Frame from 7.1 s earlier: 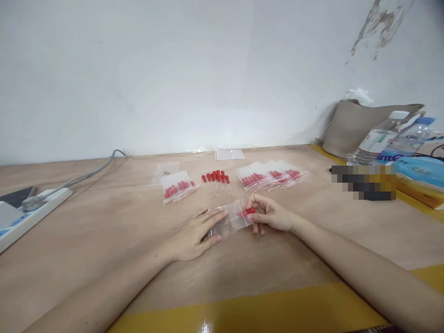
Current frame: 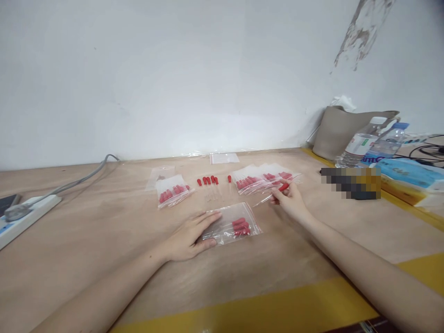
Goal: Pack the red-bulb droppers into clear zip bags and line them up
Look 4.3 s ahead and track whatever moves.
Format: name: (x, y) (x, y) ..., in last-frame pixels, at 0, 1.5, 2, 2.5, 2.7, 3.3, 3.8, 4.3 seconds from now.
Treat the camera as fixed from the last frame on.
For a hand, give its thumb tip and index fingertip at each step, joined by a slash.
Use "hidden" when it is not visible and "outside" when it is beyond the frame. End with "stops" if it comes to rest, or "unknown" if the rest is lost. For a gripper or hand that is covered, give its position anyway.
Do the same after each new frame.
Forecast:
red-bulb dropper: (273, 194) (230, 221) (230, 221) hidden hidden hidden hidden hidden
red-bulb dropper: (230, 186) (229, 185) (264, 192) (254, 204) (247, 206) (230, 219) (229, 217) hidden
right hand: (268, 188)/(277, 182) (230, 186)/(230, 179) (262, 186)/(272, 172) (254, 200)/(261, 195) (253, 201)/(260, 195) (242, 215)/(241, 211) (239, 210)/(237, 216) (244, 208)/(242, 210)

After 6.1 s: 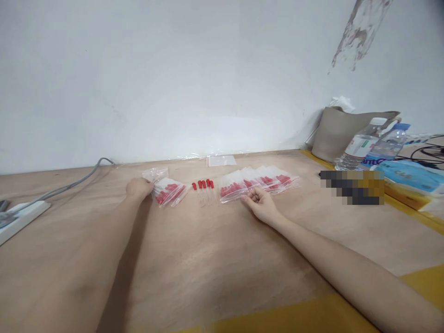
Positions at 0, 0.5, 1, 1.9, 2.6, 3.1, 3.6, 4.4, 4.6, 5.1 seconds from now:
clear zip bag: (155, 176) (152, 171) (194, 239) (219, 232) (218, 231) (219, 229) (223, 229) (225, 231) (218, 233) (225, 230)
red-bulb dropper: (214, 191) (214, 191) (214, 191) (246, 188) (243, 209) (231, 221) (229, 228) (226, 235) stops
red-bulb dropper: hidden hidden hidden (207, 191) (207, 191) (207, 191) (207, 191) (207, 191) (206, 192) (245, 184)
left hand: (154, 182)/(150, 181) (143, 171)/(138, 169) (192, 218)/(197, 208) (211, 232)/(218, 218) (208, 246)/(215, 222) (208, 248)/(216, 221) (206, 245)/(214, 229) (204, 245)/(218, 236) stops
right hand: (241, 196)/(250, 200) (241, 197)/(249, 201) (232, 188)/(230, 188) (241, 185)/(249, 172) (245, 203)/(256, 200) (240, 221)/(244, 214) (243, 229)/(246, 225) (214, 187)/(212, 185) (203, 188)/(207, 185) (242, 182)/(246, 167)

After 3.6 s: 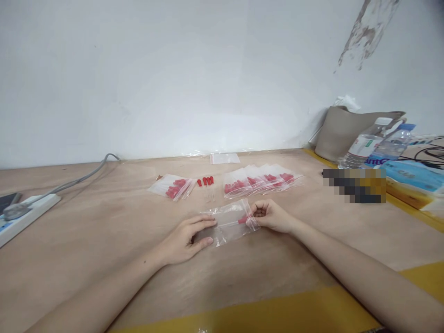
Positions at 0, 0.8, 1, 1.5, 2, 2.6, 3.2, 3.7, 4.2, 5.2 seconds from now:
red-bulb dropper: (212, 187) (212, 187) (211, 188) (250, 180) (260, 205) (248, 215) (231, 226) hidden hidden hidden
red-bulb dropper: hidden hidden hidden (212, 188) (212, 188) (212, 188) (212, 188) (212, 186) (222, 177) (244, 213)
left hand: (212, 238)/(220, 223) (210, 238)/(223, 230) (211, 238)/(223, 231) (211, 237)/(223, 230) (211, 237)/(222, 222) (211, 238)/(221, 220) (211, 238)/(221, 224) (211, 237)/(216, 233) (211, 237)/(221, 228) (211, 236)/(217, 214)
right hand: (247, 223)/(250, 220) (218, 183)/(216, 182) (207, 185)/(211, 182) (247, 179)/(250, 164) (257, 199)/(267, 190) (254, 215)/(258, 210) (253, 208)/(249, 207) (211, 184)/(213, 181) (220, 172)/(218, 174) (252, 210)/(256, 207)

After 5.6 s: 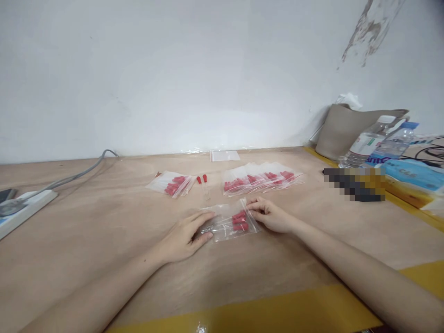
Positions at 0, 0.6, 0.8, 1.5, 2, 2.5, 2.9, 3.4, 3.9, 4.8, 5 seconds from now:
clear zip bag: (230, 221) (225, 224) (220, 225) (232, 221) stops
red-bulb dropper: (207, 185) (206, 185) (217, 186) (271, 191) (243, 207) (231, 213) (229, 214) hidden hidden hidden hidden
red-bulb dropper: (202, 187) (202, 187) (202, 187) (202, 187) (202, 187) (202, 187) (202, 187) (202, 187) (219, 177) (241, 204) (232, 213)
right hand: (248, 212)/(241, 214) (204, 181)/(209, 175) (200, 185)/(206, 174) (268, 189)/(280, 181) (248, 207)/(251, 203) (244, 208)/(241, 204) (242, 211)/(241, 210) (222, 191)/(220, 189) (216, 177)/(220, 160) (251, 197)/(252, 199) (245, 209)/(245, 210)

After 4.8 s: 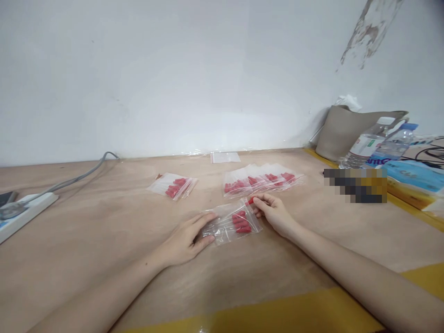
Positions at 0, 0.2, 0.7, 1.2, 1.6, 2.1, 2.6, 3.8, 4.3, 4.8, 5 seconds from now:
clear zip bag: (233, 222) (230, 222) (231, 223) (232, 222) (236, 226) (225, 208) (208, 192) (214, 189) (213, 189) (209, 186) (209, 186)
stack of bagged droppers: (173, 186) (173, 186) (173, 186) (173, 186) (173, 186) (169, 184) (156, 192) (160, 192) stops
red-bulb dropper: (242, 206) (233, 215) (229, 217) hidden hidden hidden hidden hidden hidden hidden hidden
left hand: (212, 236)/(219, 215) (212, 236)/(219, 215) (213, 236)/(220, 216) (212, 236)/(219, 217) (201, 218)/(203, 207) (189, 189)/(192, 180) (186, 208)/(191, 197) (202, 202)/(205, 201) (202, 201)/(202, 204) stops
right hand: (252, 199)/(253, 200) (246, 211)/(245, 212) (241, 208)/(248, 217) (244, 211)/(247, 198) (251, 210)/(250, 203) (242, 200)/(238, 196) (226, 200)/(215, 192) (227, 197)/(229, 199) (228, 195)/(231, 201) (205, 200)/(208, 202) (205, 200)/(207, 202)

